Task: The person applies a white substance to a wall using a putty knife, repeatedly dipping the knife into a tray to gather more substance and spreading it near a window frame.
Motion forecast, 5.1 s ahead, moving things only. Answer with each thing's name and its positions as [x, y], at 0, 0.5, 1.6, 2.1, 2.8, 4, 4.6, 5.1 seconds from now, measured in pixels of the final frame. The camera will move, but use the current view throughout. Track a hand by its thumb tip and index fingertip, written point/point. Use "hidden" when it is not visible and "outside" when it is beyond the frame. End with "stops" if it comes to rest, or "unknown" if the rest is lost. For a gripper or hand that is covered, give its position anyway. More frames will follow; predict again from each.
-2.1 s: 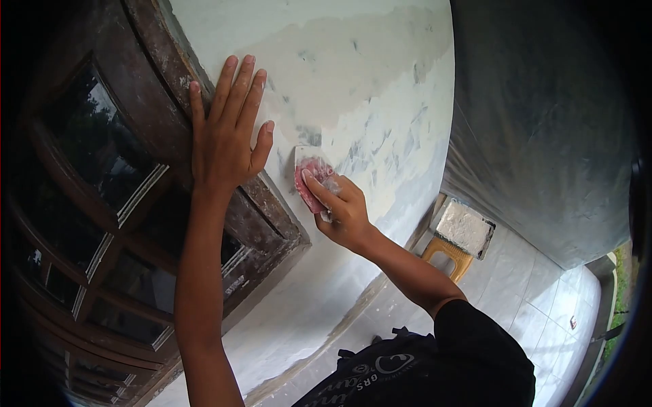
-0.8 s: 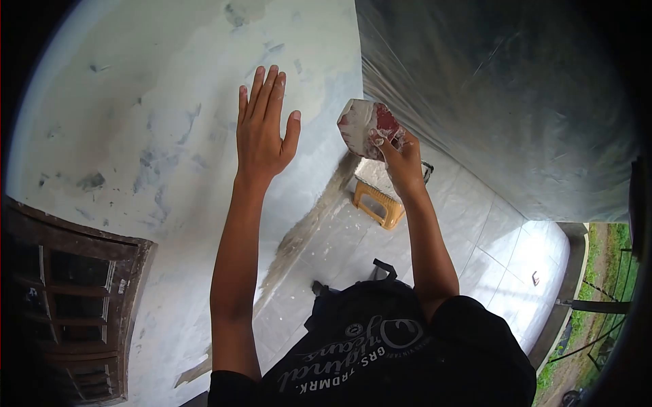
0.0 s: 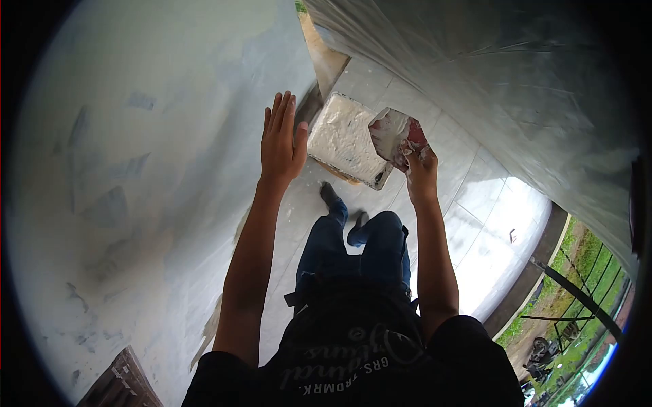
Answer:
red plastic putty knife: [397, 137] [359, 123] [344, 118] [340, 119] [336, 125] [378, 155] [335, 329] [194, 403]
left hand: [302, 125]/[293, 98] [319, 134]/[310, 119] [328, 117]/[321, 109] [328, 116]/[322, 111] [321, 111]/[320, 109] [253, 228]/[228, 153] outside/[184, 403] outside
right hand: [403, 142]/[401, 135] [363, 125]/[363, 120] [348, 119]/[349, 119] [344, 119]/[343, 118] [340, 125]/[338, 121] [390, 165]/[382, 144] [351, 340]/[341, 318] outside/[198, 400]

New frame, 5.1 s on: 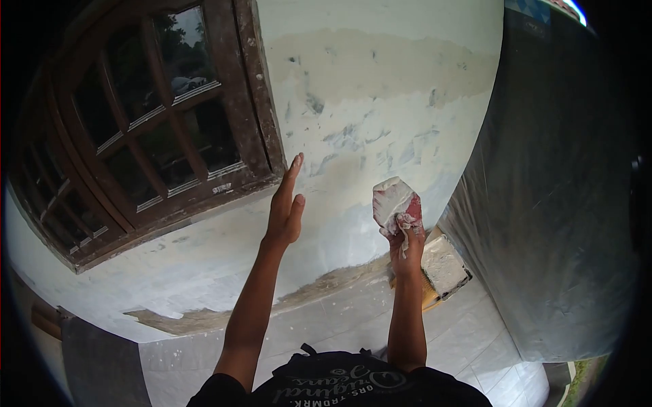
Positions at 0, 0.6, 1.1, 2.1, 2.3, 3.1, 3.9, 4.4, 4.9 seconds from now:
red plastic putty knife: [396, 206] [330, 141] [287, 98] [272, 137] [290, 93] [276, 135] [295, 96] [301, 97] [302, 90]
left hand: [304, 193]/[300, 155] [252, 117]/[251, 85] [257, 82]/[265, 57] [256, 79]/[267, 56] stops
right hand: [402, 220]/[406, 205] [328, 156]/[334, 144] [290, 122]/[288, 92] [271, 155]/[274, 126] [288, 116]/[294, 89] [276, 150]/[281, 120] [290, 118]/[299, 93] [296, 122]/[305, 96] [295, 111]/[307, 88]

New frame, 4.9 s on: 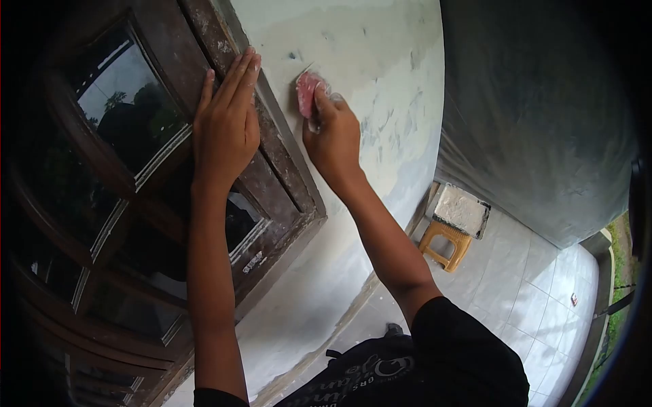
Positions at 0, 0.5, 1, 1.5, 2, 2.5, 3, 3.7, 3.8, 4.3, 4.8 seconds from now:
red plastic putty knife: [311, 94] [304, 94] [298, 98] [310, 96] [314, 105] [311, 87] [323, 82] [290, 153] [286, 182] [275, 183] [262, 157]
left hand: [245, 96]/[258, 57] [246, 93]/[252, 54] [247, 94]/[253, 54] [257, 63]/[266, 23] [264, 64]/[265, 12] [262, 63]/[264, 13] [259, 59]/[263, 13] [259, 60]/[263, 14] [259, 61]/[263, 14] [260, 53]/[278, 10] [258, 51]/[277, 10]
right hand: [311, 125]/[318, 89] [306, 125]/[312, 87] [299, 134]/[302, 93] [310, 131]/[314, 92] [311, 141]/[316, 101] [312, 118]/[319, 81] [323, 115]/[328, 79] [295, 177]/[298, 134] [294, 200]/[293, 155] [286, 210]/[282, 160] [275, 189]/[271, 141]

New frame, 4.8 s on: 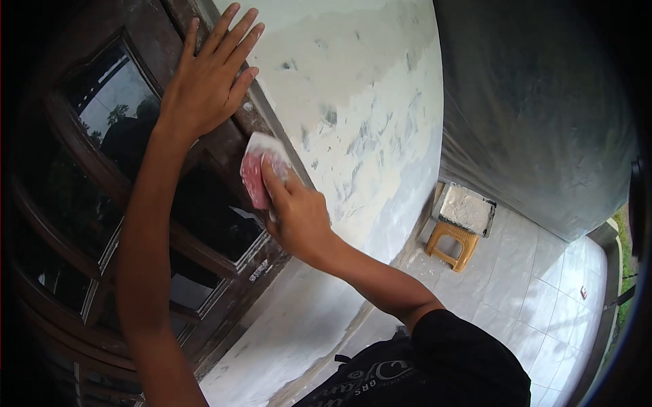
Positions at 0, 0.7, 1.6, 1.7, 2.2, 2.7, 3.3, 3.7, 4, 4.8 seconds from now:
red plastic putty knife: [262, 168] [305, 131] [285, 178] [309, 180] [361, 88] [313, 152] [310, 72] [298, 124] [264, 109] [293, 142]
right hand: [276, 198]/[270, 152] [308, 161]/[310, 111] [293, 205]/[289, 159] [301, 193]/[304, 147] [354, 114]/[352, 95] [311, 181]/[313, 131] [307, 108]/[308, 67] [305, 152]/[303, 103] [279, 147]/[274, 100] [299, 173]/[301, 115]

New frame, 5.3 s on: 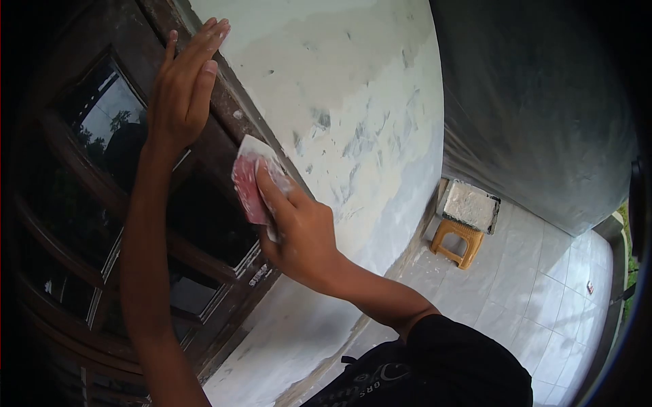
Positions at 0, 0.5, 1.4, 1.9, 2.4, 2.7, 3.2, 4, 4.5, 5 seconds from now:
red plastic putty knife: [257, 178] [266, 132] [299, 90] [308, 97] [289, 141] [272, 136] [278, 161] [301, 105] [296, 170] [286, 185]
left hand: [207, 63]/[227, 28] [211, 63]/[232, 28] [218, 67]/[241, 31] [213, 65]/[235, 30] [210, 65]/[234, 29] [217, 67]/[237, 33] stops
right hand: [269, 213]/[258, 156] [277, 171]/[272, 124] [302, 127]/[305, 85] [311, 136]/[313, 88] [299, 174]/[295, 119] [285, 173]/[275, 124] [289, 198]/[285, 149] [300, 148]/[304, 93] [308, 202]/[302, 148] [297, 215]/[292, 160]

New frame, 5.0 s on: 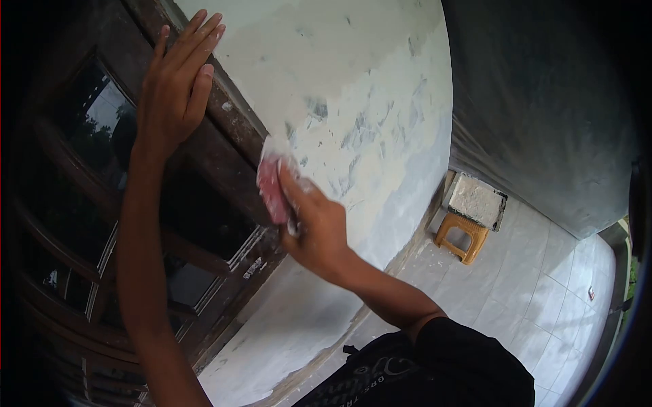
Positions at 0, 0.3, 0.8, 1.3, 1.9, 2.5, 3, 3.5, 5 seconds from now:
red plastic putty knife: [275, 180] [278, 136] [275, 140] [263, 136] [268, 197] [263, 208] [270, 213] [276, 215] [274, 174]
right hand: [288, 211]/[281, 155] [288, 175]/[287, 125] [286, 180]/[283, 127] [280, 172]/[274, 122] [283, 225]/[271, 175] [277, 239]/[264, 184] [283, 240]/[270, 192] [286, 240]/[274, 190] [286, 216]/[276, 163]

